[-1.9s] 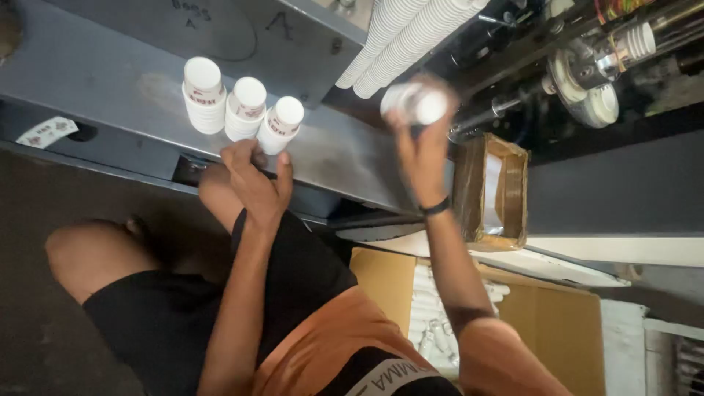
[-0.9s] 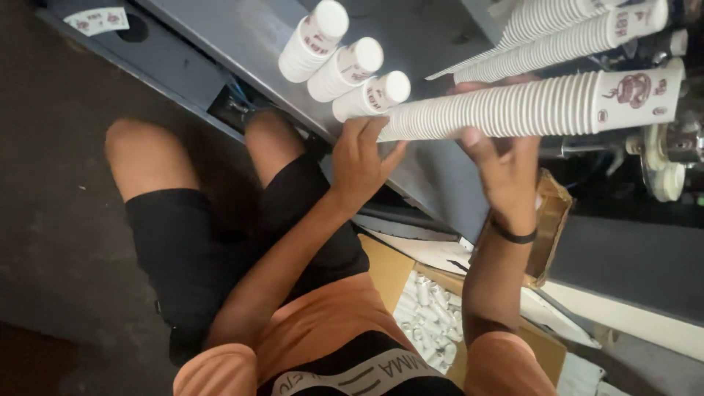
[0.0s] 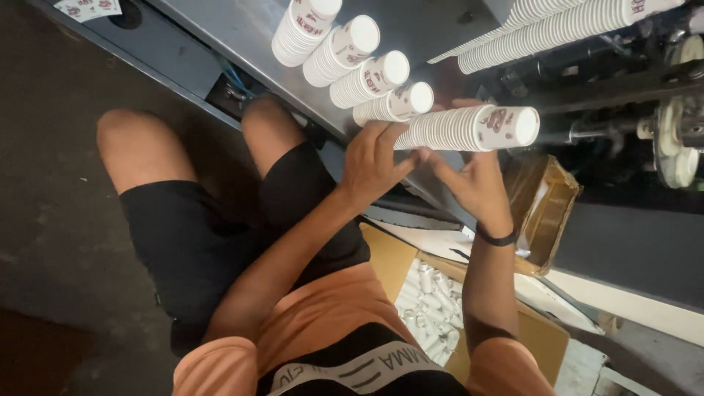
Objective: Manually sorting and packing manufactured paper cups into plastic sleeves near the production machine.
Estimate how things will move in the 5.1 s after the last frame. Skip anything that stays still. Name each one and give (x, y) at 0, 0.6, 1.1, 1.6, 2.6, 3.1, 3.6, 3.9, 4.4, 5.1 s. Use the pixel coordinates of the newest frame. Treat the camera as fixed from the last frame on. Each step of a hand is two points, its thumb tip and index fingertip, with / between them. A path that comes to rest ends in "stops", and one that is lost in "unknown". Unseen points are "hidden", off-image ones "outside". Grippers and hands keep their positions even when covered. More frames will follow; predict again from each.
short paper cup stack: hidden (439, 152) (439, 154) (422, 157) (434, 137) stops
short paper cup stack: hidden hidden hidden hidden (449, 166) (488, 161) stops
short paper cup stack: hidden hidden hidden hidden hidden (494, 179) (508, 183) stops
nested paper cup stack: (556, 31) (556, 31) (545, 37) (577, 137) (587, 196) (517, 190) (489, 125) (468, 121) stops
left hand: (420, 152)/(403, 124) (424, 171)/(415, 147) (432, 172)/(419, 148) (427, 170)/(417, 146) (437, 182)/(432, 157) (453, 200)/(455, 174) (452, 198)/(451, 182) (441, 193)/(440, 181) (435, 199)/(438, 184) (429, 201)/(434, 186)
right hand: (425, 156)/(440, 117) (435, 166)/(461, 128) (420, 59)/(465, 24) (463, 166)/(483, 133) (491, 192)/(521, 161) (473, 203)/(515, 166) (481, 132)/(504, 121) (564, 176)/(568, 167) (529, 209)/(536, 204) (525, 232)/(538, 219)

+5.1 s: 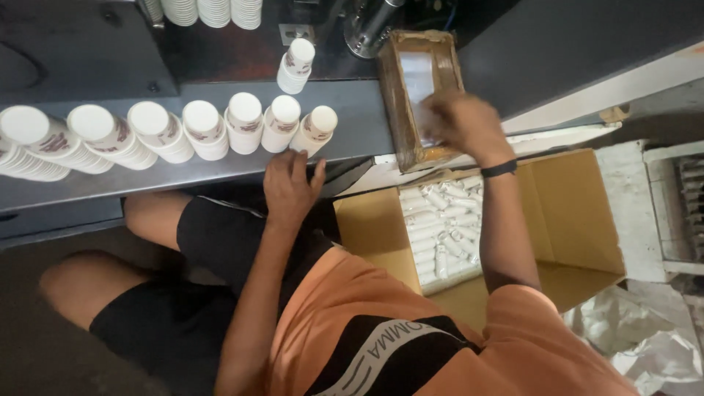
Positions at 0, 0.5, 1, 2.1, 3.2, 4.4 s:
short paper cup stack: (313, 131) (313, 131) (313, 131) (313, 131) (313, 131) (334, 143)
clear plastic sleeve: (424, 116) (425, 115) (424, 112) (271, 236) (249, 275) (343, 140)
left hand: (322, 162)/(303, 151) (321, 162)/(303, 152) (322, 162)/(305, 151) (254, 245)/(254, 234) (247, 284)/(240, 284) (310, 195)/(316, 174)
right hand: (425, 120)/(427, 99) (429, 115)/(432, 107) (428, 118)/(429, 114) (283, 218)/(285, 201) (246, 278)/(246, 262) (346, 180)/(353, 170)

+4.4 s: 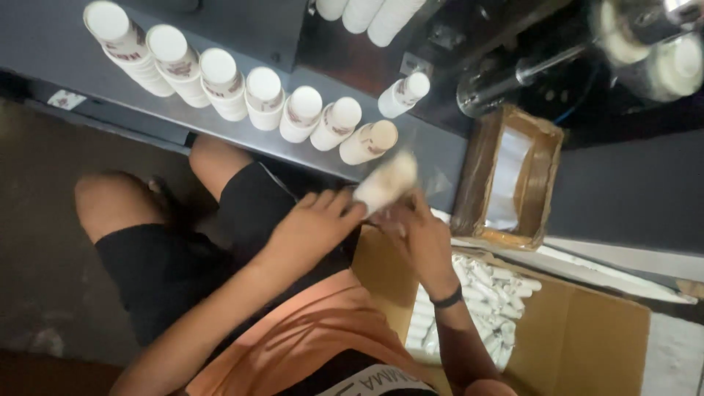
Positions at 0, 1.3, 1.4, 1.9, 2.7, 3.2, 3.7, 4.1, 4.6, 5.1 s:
short paper cup stack: (368, 143) (368, 143) (368, 143) (368, 143) (364, 128) (366, 246) (304, 278) (406, 279) hidden hidden
clear plastic sleeve: hidden (305, 250) (290, 253) (272, 226) (369, 151) (371, 247) (303, 272) (405, 279) hidden hidden
clear plastic sleeve: hidden hidden hidden hidden hidden hidden hidden (499, 183) (426, 200) (254, 246)
left hand: (341, 223)/(355, 207) (291, 253)/(299, 247) (267, 246)/(272, 250) (277, 251)/(263, 252) (355, 174)/(381, 147) (306, 252)/(300, 221) (289, 252)/(290, 237) (346, 307)/(369, 274) (364, 227)/(377, 218) (249, 222)/(262, 212)
right hand: (379, 221)/(389, 214) (307, 278)/(295, 226) (332, 244)/(326, 218) (314, 262)/(312, 256) (402, 141)/(403, 126) (285, 305)/(287, 292) (355, 249)/(349, 228) (502, 188)/(506, 187) (381, 259)/(370, 243) (305, 321)/(286, 323)

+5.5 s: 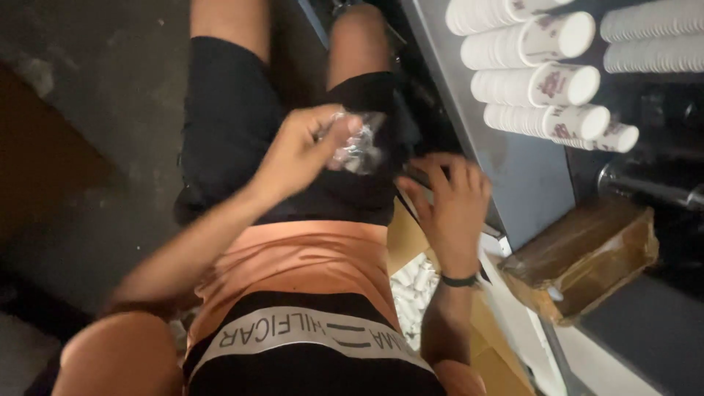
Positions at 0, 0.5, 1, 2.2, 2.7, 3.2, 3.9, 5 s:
short paper cup stack: (533, 86) (533, 86) (533, 86) (453, 197) (346, 134) hidden hidden hidden
clear plastic sleeve: (354, 143) (426, 155) (494, 156) (479, 193) (373, 145) hidden hidden hidden
bunch of clear plastic sleeves: hidden hidden hidden hidden hidden (583, 294) (381, 199) (353, 159)
left hand: (354, 126)/(347, 149) (414, 163)/(410, 159) (479, 180)/(472, 159) (461, 225)/(477, 191) (391, 93)/(385, 80) (467, 270)/(472, 258) (410, 169)/(416, 174) (345, 170)/(346, 163)
right hand: (403, 178)/(417, 160) (448, 214)/(417, 205) (488, 180)/(510, 171) (511, 194)/(526, 181) (627, 279)/(625, 272) (587, 296)/(593, 298) (401, 239)/(427, 201) (340, 200)/(366, 131)

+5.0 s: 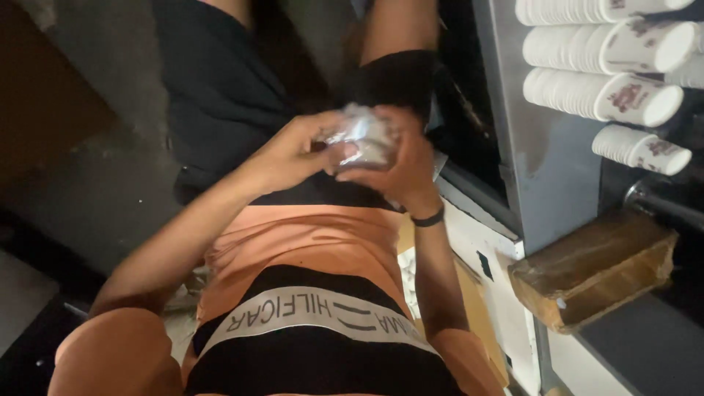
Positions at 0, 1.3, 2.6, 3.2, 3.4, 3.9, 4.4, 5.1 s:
short paper cup stack: (602, 96) (602, 96) (453, 189) hidden hidden hidden hidden hidden
bunch of clear plastic sleeves: (361, 141) (406, 184) (502, 251) (461, 199) (449, 194) (440, 166) (419, 256) (595, 197)
clear plastic sleeve: hidden (433, 111) (457, 182) hidden hidden hidden hidden hidden
clear plastic sleeve: hidden hidden hidden hidden hidden (331, 93) (432, 117) (618, 70)
left hand: (352, 152)/(354, 145) (413, 168)/(413, 180) (473, 196)/(510, 145) (385, 169)/(390, 169) (428, 189)/(440, 186) outside/(256, 25) (429, 149)/(421, 146) (552, 139)/(589, 142)
right hand: (342, 183)/(379, 112) (415, 187)/(399, 172) (502, 193)/(508, 181) (462, 220)/(490, 151) (426, 223)/(466, 160) (437, 194)/(454, 158) (426, 185)/(426, 169) (668, 143)/(703, 124)

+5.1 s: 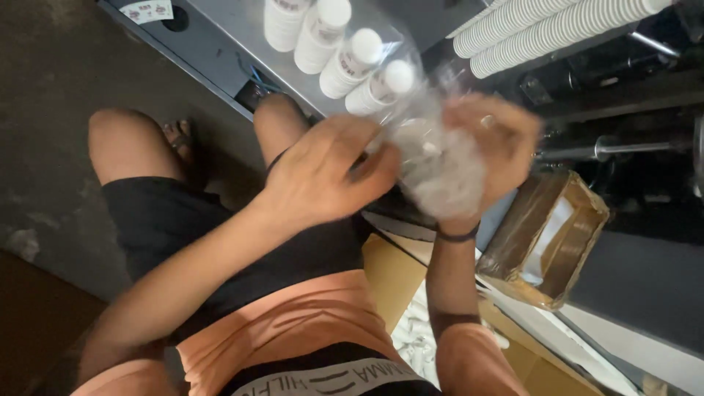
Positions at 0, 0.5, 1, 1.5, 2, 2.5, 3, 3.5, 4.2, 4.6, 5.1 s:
short paper cup stack: (351, 64) (351, 64) (351, 64) (351, 64) (351, 64) (351, 64) (351, 64) (365, 52) (334, 164) (320, 214) hidden
short paper cup stack: (380, 89) (366, 153) (327, 185) (231, 163) hidden hidden hidden hidden hidden hidden hidden
bunch of clear plastic sleeves: (445, 176) (352, 229) (418, 215) (418, 205) (368, 233) (382, 233) (350, 218) (425, 76) (356, 248) (379, 205) (368, 210)
clear plastic sleeve: (391, 99) (376, 149) (341, 171) (230, 164) hidden hidden hidden hidden hidden hidden hidden
clear plastic sleeve: hidden hidden hidden hidden (345, 214) (338, 165) (272, 112) (366, 35) (337, 155) (324, 209) hidden
left hand: (378, 155)/(389, 149) (332, 180)/(338, 155) (344, 211)/(351, 177) (218, 152)/(227, 140) (336, 206)/(333, 206) (315, 224)/(300, 220) (317, 198)/(311, 196) (355, 92)/(377, 75) (341, 213)/(350, 177) (337, 195)/(346, 177) (332, 227)/(345, 226)
right hand: (461, 122)/(470, 103) (353, 212)/(346, 196) (376, 173)/(381, 156) (387, 220)/(409, 166) (360, 236)/(366, 205) (360, 219)/(355, 213) (337, 223)/(332, 209) (409, 66)/(419, 42) (303, 226)/(311, 191) (356, 202)/(356, 183) (363, 225)/(366, 173)

